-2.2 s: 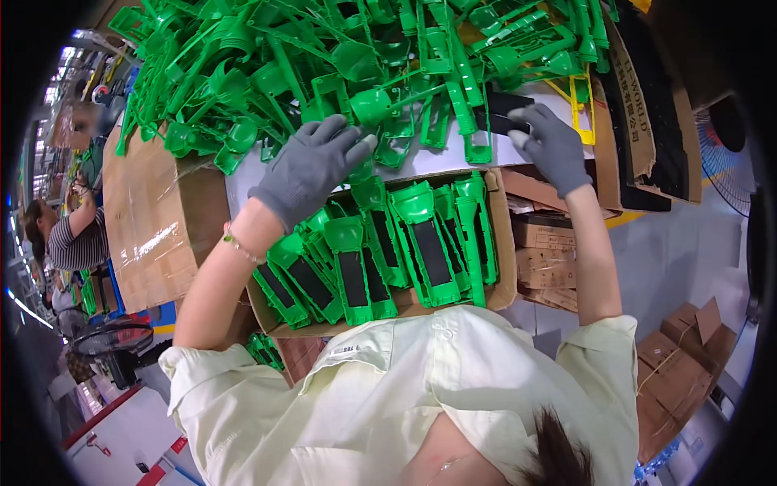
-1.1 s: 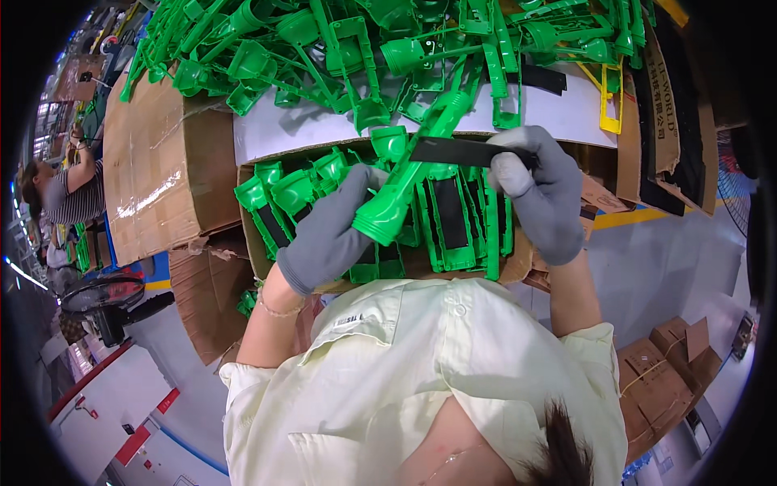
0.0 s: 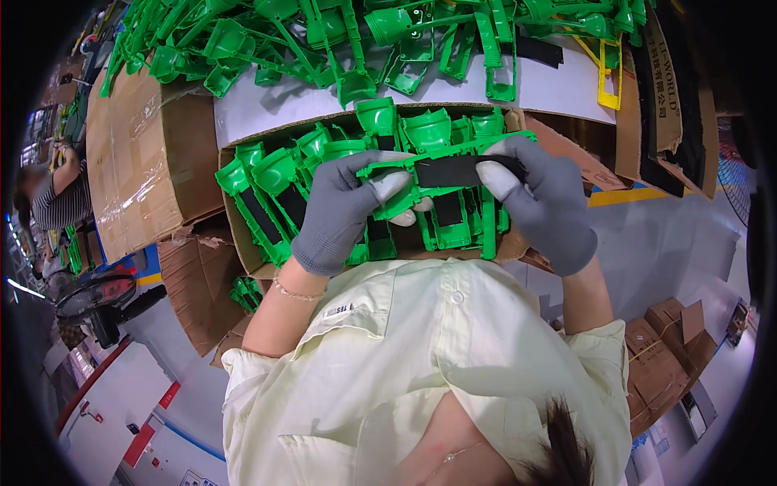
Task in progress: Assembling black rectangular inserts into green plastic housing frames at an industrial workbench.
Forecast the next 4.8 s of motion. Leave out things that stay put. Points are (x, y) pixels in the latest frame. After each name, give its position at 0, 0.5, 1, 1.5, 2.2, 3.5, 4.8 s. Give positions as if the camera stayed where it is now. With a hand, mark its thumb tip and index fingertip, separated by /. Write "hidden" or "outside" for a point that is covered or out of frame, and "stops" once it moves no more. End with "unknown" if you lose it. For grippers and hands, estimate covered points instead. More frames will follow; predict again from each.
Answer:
green plastic housing frame: (443, 174) (427, 193) (382, 232) (398, 191) (458, 218) (417, 200) (310, 202)
black rectangular insert: (464, 171) (445, 177) (426, 183) (407, 189) (476, 214) (433, 209) (322, 213)
left hand: (400, 178)/(415, 156) (408, 208)/(415, 185) (361, 245)/(363, 224) (348, 197)/(353, 180) (377, 238)/(402, 238) (394, 218)/(399, 192) (372, 38)/(403, 20)
right hand: (488, 173)/(493, 163) (496, 163)/(519, 142) (436, 242)/(441, 216) (463, 204)/(457, 151) (549, 202)/(533, 145) (482, 170)/(500, 151) (545, 65)/(549, 47)

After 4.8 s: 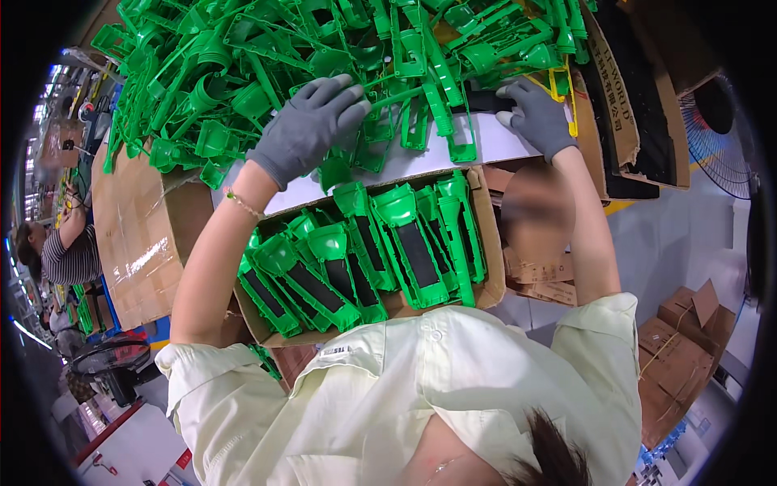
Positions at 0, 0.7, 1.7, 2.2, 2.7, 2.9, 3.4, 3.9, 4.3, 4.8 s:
green plastic housing frame: (379, 97) (372, 105) (199, 189) (392, 231) (390, 252) (400, 287) (327, 293) (346, 275) stops
black rectangular insert: (489, 101) (489, 101) (477, 143) (412, 226) (403, 254) (383, 265) (332, 293) (345, 282) stops
green plastic housing frame: hidden hidden (321, 179) (321, 179) (321, 179) (321, 179) (321, 179) (328, 170) (333, 164) (266, 148)
black rectangular insert: hidden hidden (486, 109) (486, 109) (486, 109) (486, 109) (486, 109) (495, 108) (487, 104) (526, 154)
left hand: (339, 124)/(363, 102) (353, 129)/(379, 91) (190, 239)/(181, 209) (360, 238)/(368, 214) (381, 263)/(385, 240) (386, 295)/(390, 273) (319, 276)/(315, 253) (338, 187)/(349, 158) (331, 150)/(348, 139) (225, 208)/(237, 172)
right hand: (501, 111)/(501, 92) (498, 118)/(510, 106) (505, 138)/(499, 136) (444, 212)/(435, 198) (449, 233)/(463, 206) (448, 265)/(453, 242) (457, 269)/(453, 229) (506, 117)/(509, 99) (491, 107)/(492, 87) (556, 145)/(552, 131)

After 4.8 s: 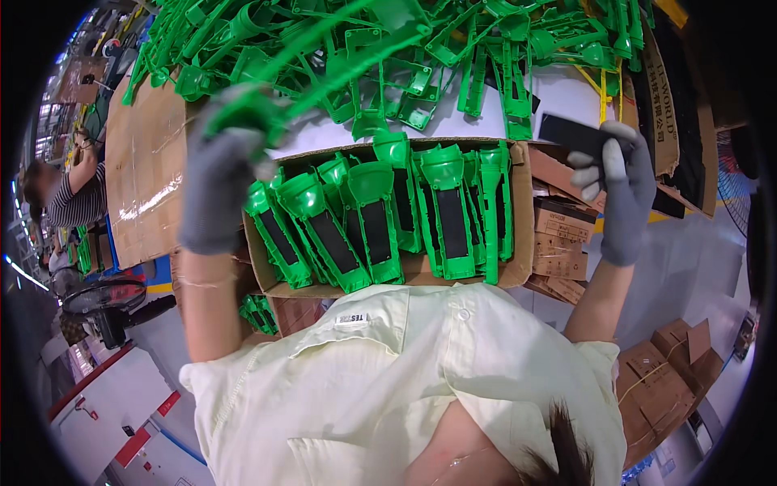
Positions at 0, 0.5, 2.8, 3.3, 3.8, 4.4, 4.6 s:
green plastic housing frame: (310, 79) (440, 176) (403, 224) stops
black rectangular insert: (583, 137) (472, 175) (404, 234) stops
green plastic housing frame: hidden hidden (302, 106) (266, 104) (394, 119) (444, 183) (443, 173)
black rectangular insert: hidden hidden (517, 93) (561, 112) (502, 177) (476, 203) (479, 200)
left hand: (255, 133)/(274, 98) (395, 187)/(404, 164) (367, 129)/(340, 126) (273, 151)/(262, 137) (352, 172)/(359, 146) (420, 209)/(431, 178) (431, 208)/(436, 175)
right hand: (609, 137)/(605, 124) (497, 170)/(493, 152) (531, 108)/(542, 101) (588, 125)/(589, 125) (541, 171)/(537, 158) (503, 188)/(500, 177) (506, 193)/(505, 179)

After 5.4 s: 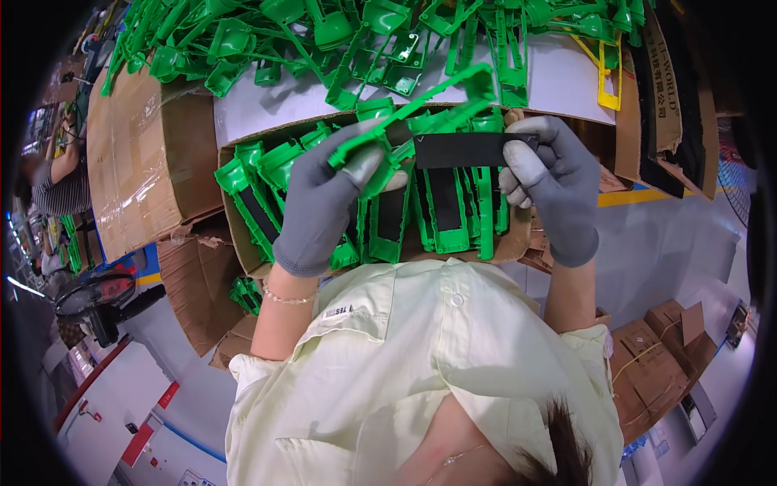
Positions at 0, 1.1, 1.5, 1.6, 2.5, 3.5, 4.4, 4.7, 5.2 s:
green plastic housing frame: (413, 125) (431, 216) (285, 239) (239, 243) (253, 196) stops
black rectangular insert: (471, 149) (358, 206) (299, 239) (246, 244) (263, 209) stops
green plastic housing frame: hidden hidden hidden hidden hidden (360, 8) (416, 126) (427, 137) (433, 148)
black rectangular insert: hidden hidden hidden hidden (504, 32) (531, 69) (446, 125) (456, 135) (458, 149)
left hand: (371, 156)/(379, 118) (412, 225)/(419, 200) (263, 241)/(260, 215) (222, 236)/(218, 218) (377, 46)/(381, 9) (368, 23)/outside (362, 144)/(375, 116) (380, 153)/(393, 125) (395, 165)/(404, 139)
right hand: (509, 144)/(505, 132) (484, 207)/(492, 180) (456, 216)/(448, 170) (504, 155)/(506, 119) (498, 46)/(510, 32) (557, 71)/(554, 49) (509, 119)/(494, 101) (506, 133)/(492, 105) (499, 142)/(496, 127)

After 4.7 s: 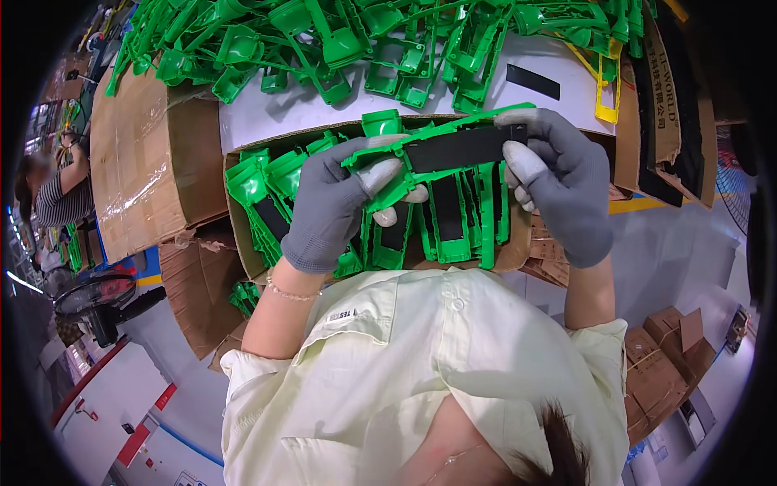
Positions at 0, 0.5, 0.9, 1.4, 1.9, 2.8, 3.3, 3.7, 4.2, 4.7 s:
green plastic housing frame: (433, 148) (439, 159) (430, 185) (382, 240) (271, 214) (271, 214) hidden hidden hidden hidden
black rectangular insert: (461, 148) (463, 161) (452, 185) (390, 245) (278, 225) (278, 225) hidden hidden hidden hidden
green plastic housing frame: hidden hidden hidden hidden (326, 7) outside (356, 113) (423, 163) (429, 203) (454, 231)
black rectangular insert: (533, 81) (533, 81) (533, 81) (533, 81) (533, 81) (574, 76) (497, 141) (451, 162) (453, 206) (457, 239)
left hand: (387, 164)/(400, 136) (402, 175)/(411, 150) (417, 201)/(422, 173) (338, 241)/(343, 220) (292, 110)/(283, 58) (305, 34)/outside (311, 147)/(322, 117) (375, 168)/(394, 146) (406, 216)/(411, 190) (436, 218)/(435, 188)
right hand: (510, 147)/(497, 119) (503, 155)/(501, 140) (497, 170)/(512, 146) (448, 243)/(450, 223) (545, 126)/(549, 113) (580, 94)/(582, 91) (535, 156)/(525, 133) (491, 161)/(481, 150) (489, 206)/(513, 177) (471, 265)/(486, 252)

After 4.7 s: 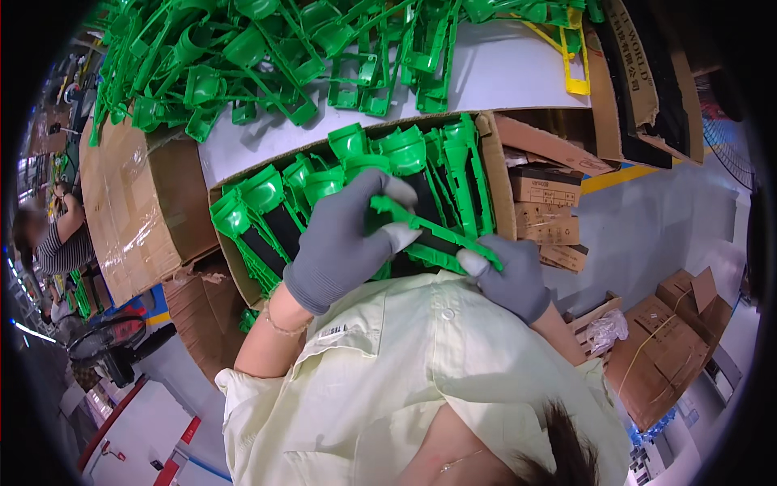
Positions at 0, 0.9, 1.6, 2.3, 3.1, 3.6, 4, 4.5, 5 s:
green plastic housing frame: (435, 236) (366, 225) (289, 228) hidden hidden hidden hidden hidden hidden
shallow open cardboard box: (362, 207) (346, 222) (290, 220) (192, 201) (104, 172) stops
left hand: (411, 227)/(406, 197) (219, 243)/(221, 228) (205, 336)/(201, 306) (201, 294)/(193, 283) (140, 290)/(138, 302) (353, 31)/outside (628, 87)/(632, 76) (603, 69)/(605, 58) (605, 74)/(606, 55)
right hand: (459, 265)/(473, 250) (506, 195)/(512, 160) (467, 22)/(418, 47) (192, 72)/(194, 78) (663, 110)/(673, 94) (643, 136)/(640, 91) (630, 132)/(623, 92) (628, 135)/(623, 95) (626, 134)/(617, 99)

